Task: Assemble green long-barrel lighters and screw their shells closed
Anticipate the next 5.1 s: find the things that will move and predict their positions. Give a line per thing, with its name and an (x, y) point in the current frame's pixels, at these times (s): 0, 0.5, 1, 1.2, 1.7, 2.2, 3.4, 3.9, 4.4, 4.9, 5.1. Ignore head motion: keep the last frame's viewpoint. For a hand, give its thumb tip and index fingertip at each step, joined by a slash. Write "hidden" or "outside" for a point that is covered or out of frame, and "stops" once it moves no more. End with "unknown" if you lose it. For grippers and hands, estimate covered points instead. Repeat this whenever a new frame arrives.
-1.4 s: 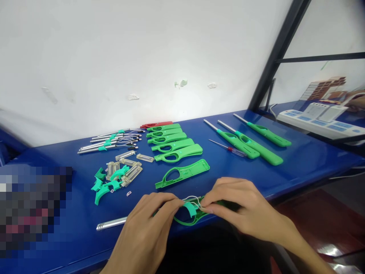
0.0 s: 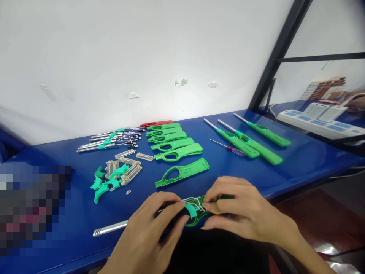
green lighter body with metal barrel: (192, 211) (192, 209) (191, 209) (191, 209) (190, 209) (191, 209) (188, 202) stops
clear plastic fuel tank: hidden hidden hidden hidden hidden hidden hidden hidden (158, 182) (203, 203) (205, 194)
left hand: (179, 212)/(189, 207) (169, 214)/(177, 198) (157, 214)/(170, 213) (158, 214)/(170, 212) (161, 209)/(170, 204) (167, 205)/(183, 202) (127, 179)/(130, 179) (125, 181)/(129, 183) (146, 191)/(151, 183) (162, 199)/(170, 183) (125, 186)/(125, 186)
right hand: (205, 227)/(212, 220) (206, 210)/(208, 210) (200, 214)/(196, 199) (200, 214)/(193, 193) (200, 214)/(191, 199) (201, 214)/(192, 202) (202, 204)/(194, 189) (203, 201)/(194, 190) (206, 205)/(199, 183) (207, 205)/(198, 198) (208, 198)/(201, 190)

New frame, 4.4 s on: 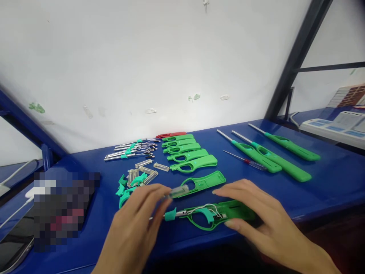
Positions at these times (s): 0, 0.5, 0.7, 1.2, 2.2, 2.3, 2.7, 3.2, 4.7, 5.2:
clear plastic fuel tank: (177, 192) (222, 218) (223, 208) (223, 207) (224, 212) (225, 212) (222, 219) (221, 220) (229, 213) (250, 185)
small white plastic lever: (148, 200) (148, 200) (148, 200) (162, 204) (199, 215) (200, 217) (203, 218) (201, 218) (211, 207) (246, 176)
left hand: (166, 200)/(170, 192) (181, 209)/(188, 194) (147, 193)/(146, 194) (145, 194)/(148, 199) (186, 216)/(198, 216) (187, 219)/(202, 222) (189, 222)/(202, 225) (188, 222)/(203, 224) (191, 222)/(200, 227) (204, 212)/(214, 198)
right hand: (225, 220)/(216, 196) (226, 221)/(217, 211) (227, 212)/(219, 203) (226, 211)/(219, 203) (225, 216)/(219, 205) (226, 217)/(219, 207) (224, 222)/(216, 213) (224, 224)/(216, 214) (238, 214)/(221, 203) (232, 192)/(240, 200)

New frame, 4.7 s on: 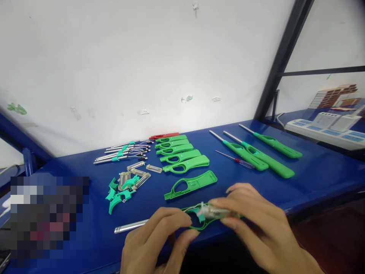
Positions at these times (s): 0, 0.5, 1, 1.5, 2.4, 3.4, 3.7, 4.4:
clear plastic fuel tank: (219, 212) (239, 184) (220, 214) (219, 233) (218, 237) (223, 222) (224, 217) (217, 201)
small white plastic lever: (202, 207) (236, 175) (214, 221) (211, 246) (210, 250) (215, 233) (216, 227) (206, 202)
left hand: (183, 224)/(190, 228) (196, 212)/(206, 198) (197, 213)/(206, 210) (196, 213)/(204, 213) (195, 211)/(203, 208) (196, 214)/(204, 215) (198, 215)/(210, 211) (196, 210)/(204, 211)
right hand: (227, 213)/(212, 202) (222, 192)/(231, 199) (216, 202)/(214, 214) (210, 208)/(217, 219) (210, 207)/(216, 220) (216, 201)/(210, 210) (216, 202)/(215, 213) (214, 201)/(216, 206)

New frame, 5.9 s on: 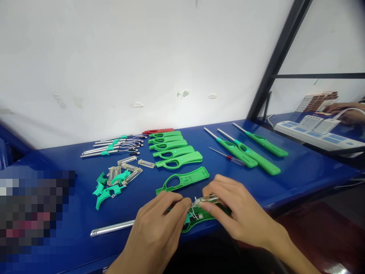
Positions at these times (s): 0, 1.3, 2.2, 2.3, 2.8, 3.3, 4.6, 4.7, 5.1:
left hand: (184, 205)/(194, 206) (181, 210)/(197, 209) (187, 212)/(197, 211) (185, 212)/(197, 214) (182, 211)/(196, 210) (179, 207)/(194, 203) (189, 222)/(194, 207) stops
right hand: (202, 203)/(208, 206) (201, 206)/(212, 214) (204, 206)/(210, 211) (204, 207)/(210, 211) (205, 206)/(211, 212) (204, 203)/(210, 210) (206, 195)/(199, 195) (205, 196)/(199, 193) (206, 195)/(206, 202)

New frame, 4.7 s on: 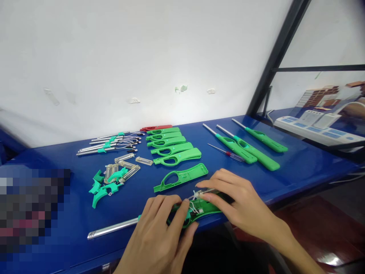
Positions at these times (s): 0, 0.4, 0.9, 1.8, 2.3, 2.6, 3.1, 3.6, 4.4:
clear plastic fuel tank: (205, 192) (206, 195) (206, 196) (205, 194) (206, 196) (206, 195) (205, 199) (205, 198) (205, 202)
right hand: (203, 193)/(197, 190) (204, 192)/(204, 199) (205, 193)/(203, 198) (203, 194)/(200, 194) (205, 193)/(202, 197) (203, 192)/(200, 193) (204, 193)/(202, 199) (204, 195)/(203, 199) (203, 201)/(203, 206)

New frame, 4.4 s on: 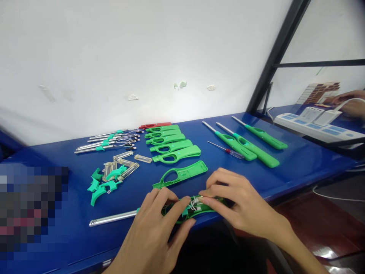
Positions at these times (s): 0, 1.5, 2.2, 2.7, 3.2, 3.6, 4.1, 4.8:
green lighter shell half: (182, 174) (182, 174) (182, 174) (182, 174) (187, 179) (192, 196) (191, 201) (193, 202)
left hand: (185, 215)/(193, 201) (184, 215)/(194, 205) (187, 218)/(197, 199) (183, 215)/(193, 197) (151, 197)/(167, 176) (155, 203)/(166, 192) (156, 205)/(169, 197) (156, 203)/(169, 206)
right hand: (203, 199)/(202, 203) (208, 183)/(194, 180) (228, 167)/(221, 166) (199, 178)/(188, 170) (212, 172)/(197, 169) (210, 197)/(197, 181) (209, 206)/(196, 189) (207, 201)/(195, 188)

